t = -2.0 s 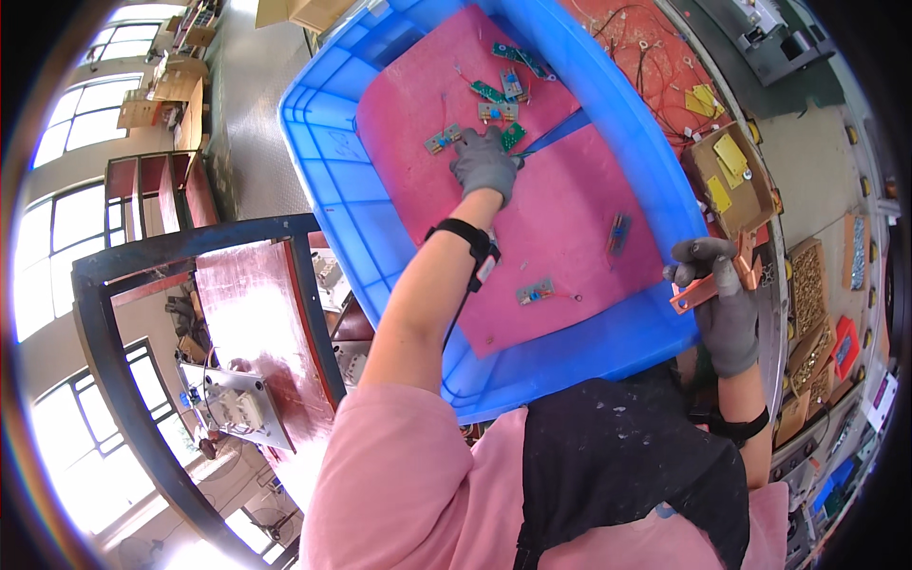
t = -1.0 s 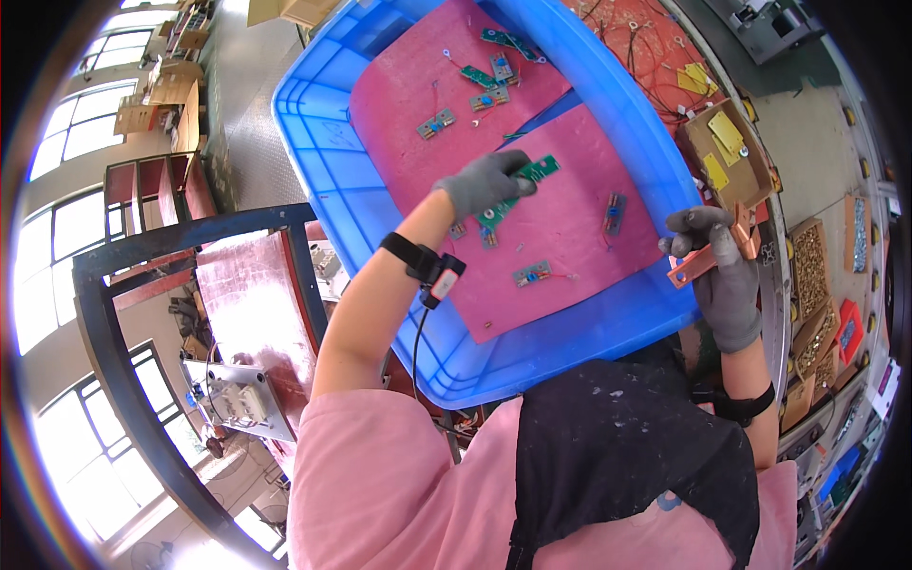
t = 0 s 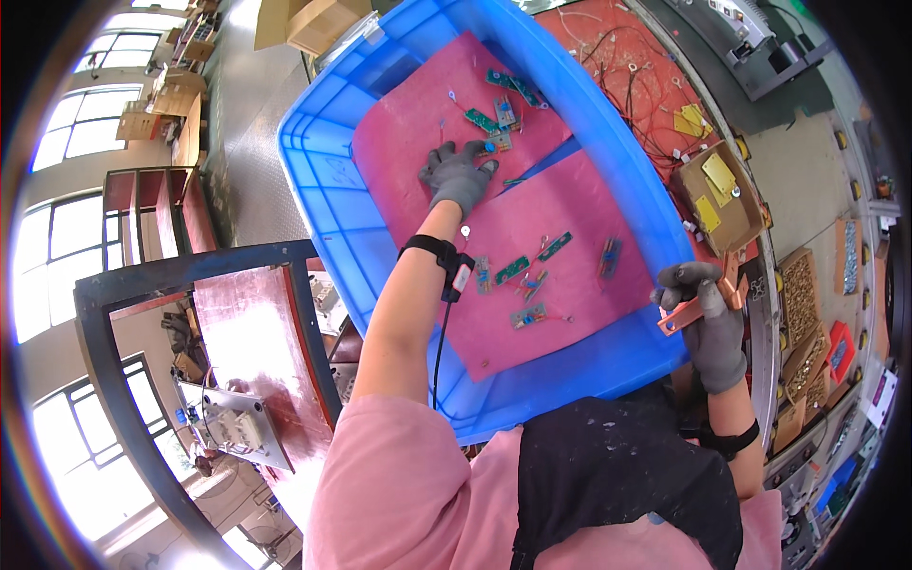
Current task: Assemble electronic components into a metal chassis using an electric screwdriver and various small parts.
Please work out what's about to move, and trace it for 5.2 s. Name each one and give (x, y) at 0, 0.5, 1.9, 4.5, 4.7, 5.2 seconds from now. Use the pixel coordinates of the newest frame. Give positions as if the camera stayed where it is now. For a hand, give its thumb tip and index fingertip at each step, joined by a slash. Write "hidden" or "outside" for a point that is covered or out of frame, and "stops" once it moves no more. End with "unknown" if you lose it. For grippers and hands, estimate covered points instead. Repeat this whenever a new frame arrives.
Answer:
bent copper brackets: (697, 305) (698, 304) (707, 282) (800, 238) (807, 236) (816, 246)
left hand: (492, 165)/(476, 145) (497, 153)/(486, 134) (571, 168)/(570, 138) (775, 366)/(771, 346) (733, 407)/(725, 390) (656, 471)/(649, 456)
right hand: (711, 283)/(682, 273) (710, 283)/(680, 274) (678, 296)/(658, 274) (798, 242)/(800, 233) (809, 241)/(807, 238) (829, 236)/(827, 230)

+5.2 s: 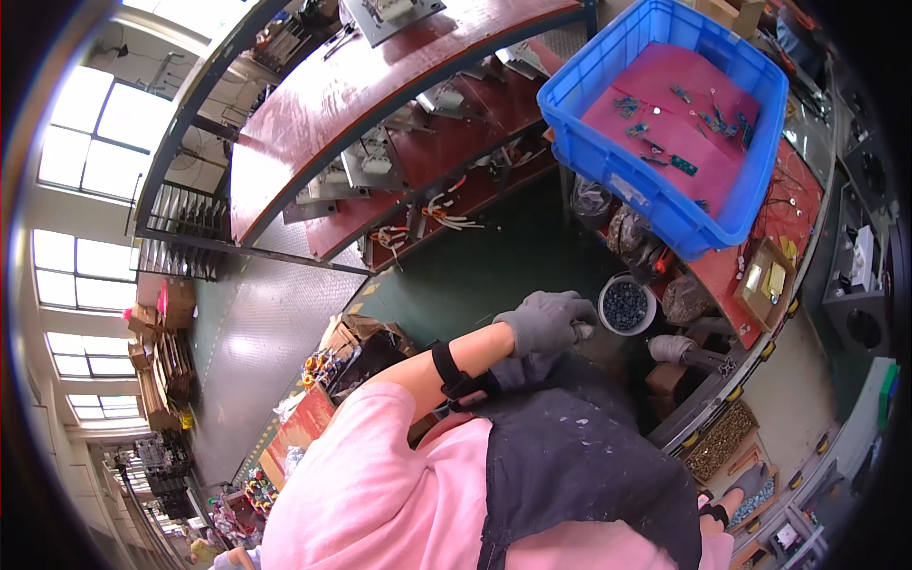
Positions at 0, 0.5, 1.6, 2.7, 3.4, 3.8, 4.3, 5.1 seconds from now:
left hand: (583, 330)/(587, 318) (400, 374)/(404, 371) (359, 372)/(354, 370) (303, 410)/(299, 418) (315, 412)/(312, 419) (306, 374)/(298, 381) (449, 233)/(449, 215) (639, 175)/(647, 161)
right hand: (760, 461)/(760, 461) (720, 357)/(723, 353) (463, 187)/(465, 187) (307, 261)/(311, 262) (376, 230)/(381, 226) (514, 318)/(524, 314) (615, 417)/(618, 412) (750, 313)/(754, 313)

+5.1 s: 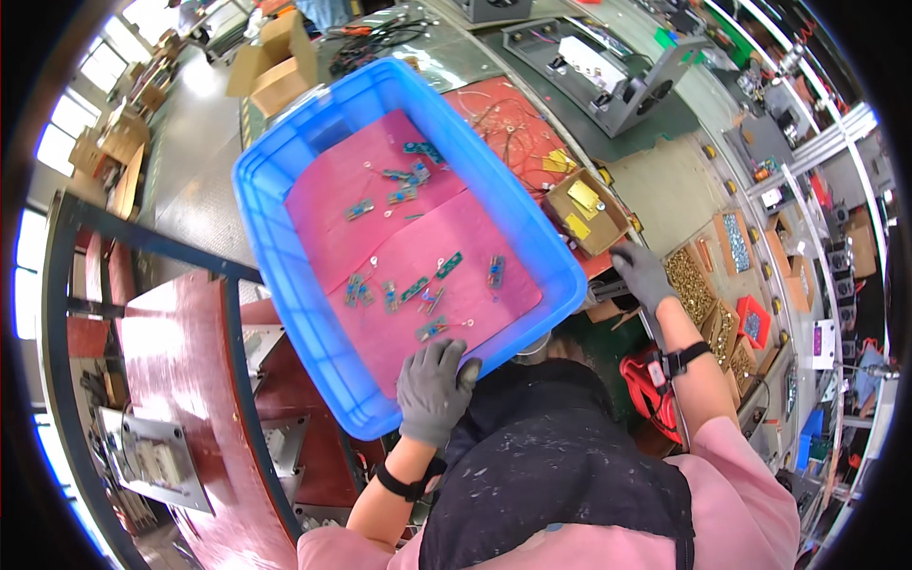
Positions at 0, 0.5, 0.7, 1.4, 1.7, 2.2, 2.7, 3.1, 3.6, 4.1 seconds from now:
blue plastic bin with pink foam lining: (406, 249) (404, 230) stops
bundle of red and black wires with white plugs: hidden (616, 166) (612, 160) (450, 102) (428, 118) (481, 50) (437, 17) (540, 62) (478, 9) (536, 74)
left hand: (474, 365)/(459, 347) (489, 264)/(481, 253) (566, 191)/(578, 162) (421, 90)/(424, 101) (379, 95)/(383, 106) (488, 29)/(481, 25) outside (549, 47)/(544, 53) outside (550, 44)/(548, 50)
right hand: (617, 259)/(616, 250) (634, 187)/(630, 187) (623, 146)/(611, 156) (485, 126)/(484, 129) (459, 113)/(456, 111) (509, 33)/(504, 28) (536, 175)/(535, 173) (557, 48)/(558, 30) (557, 162)/(551, 161) (560, 74)/(554, 57)

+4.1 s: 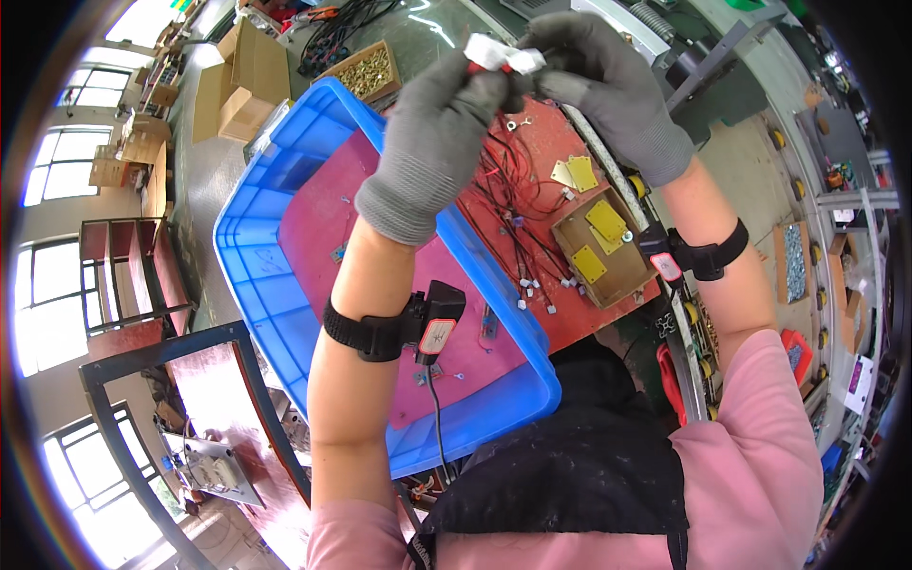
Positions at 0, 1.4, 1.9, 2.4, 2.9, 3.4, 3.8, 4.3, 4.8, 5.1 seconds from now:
bundle of red and black wires with white plugs: (496, 114) (386, 129) (387, 162) (385, 184) (445, 180) (215, 243) (307, 188) (342, 204) (442, 244) (388, 225)
left hand: (501, 68)/(511, 64) outside (377, 40)/(371, 12) (341, 43)/(342, 54) (424, 68)/(435, 72) (82, 307)/(105, 263) (257, 121)/(275, 106) (290, 141)/(310, 110) (443, 164)/(452, 145) (352, 144)/(366, 136)
right hand: (549, 93)/(538, 61) (516, 72)/(521, 52) (538, 210)/(539, 197) (536, 270)/(537, 262) (480, 89)/(486, 63) (434, 162)/(435, 156) (279, 84)/(256, 72) (557, 308)/(562, 298) (559, 218)/(551, 201) (538, 272)/(537, 264)

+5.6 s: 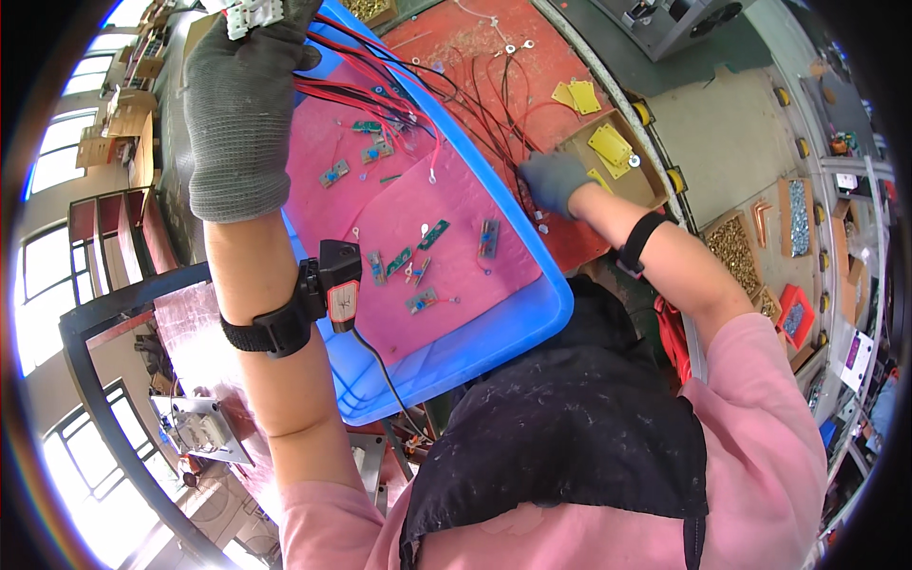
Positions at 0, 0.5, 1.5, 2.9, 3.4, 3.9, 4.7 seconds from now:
bundle of red and black wires with white plugs: (356, 85) (404, 80) (185, 80) (229, 82) (239, 76) (251, 69) (520, 137)
small bunch of red and black wires with white plugs: hidden hidden (526, 136) hidden (488, 125) (492, 112) (603, 133)
left hand: (291, 45)/outside outside/(393, 5) (96, 114)/(87, 93) (141, 136)/(118, 101) unknown
right hand: (540, 184)/(537, 178) (464, 11)/outside (619, 185)/(619, 174) (518, 168)/(520, 166) (496, 158)/(499, 146) (518, 147)/(517, 135) (608, 131)/(594, 121)

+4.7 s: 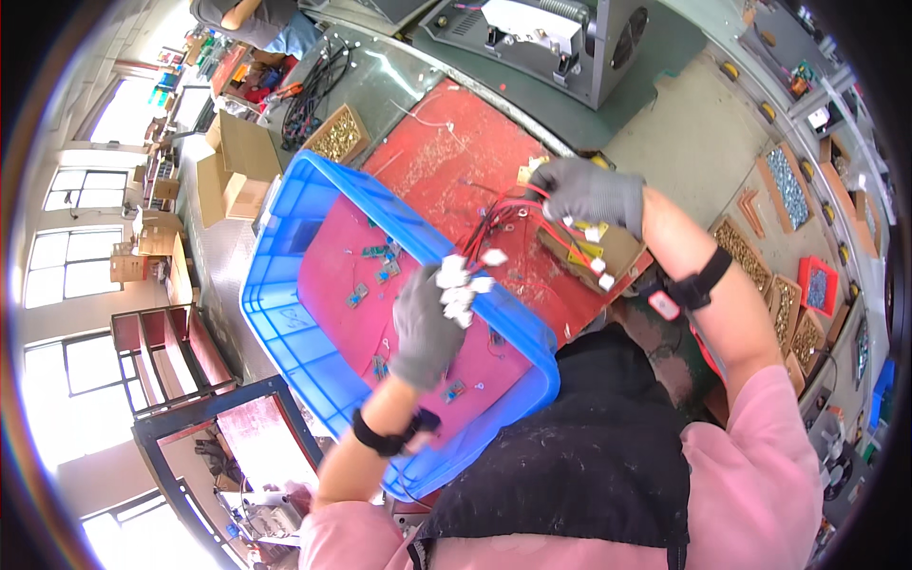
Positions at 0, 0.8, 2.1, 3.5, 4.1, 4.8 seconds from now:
blue plastic bin with pink foam lining: (396, 321) (382, 315) (299, 366) (342, 346) stops
bundle of red and black wires with white plugs: (477, 249) (475, 374) (380, 535) (408, 222) (427, 227) (448, 229)
small bunch of red and black wires with white plugs: (549, 217) (546, 252) (521, 179) (469, 140) (497, 140) (470, 139)
left hand: (459, 292)/(456, 276) (440, 328)/(421, 310) (295, 474)/(283, 449) (396, 167)/(413, 160) (411, 187)/(432, 175) (436, 194)/(450, 183)
right hand: (549, 215)/(539, 207) (549, 248)/(536, 235) (514, 168)/(503, 156) (389, 119)/(365, 105) (477, 87)/(458, 102) (444, 115)/(437, 121)

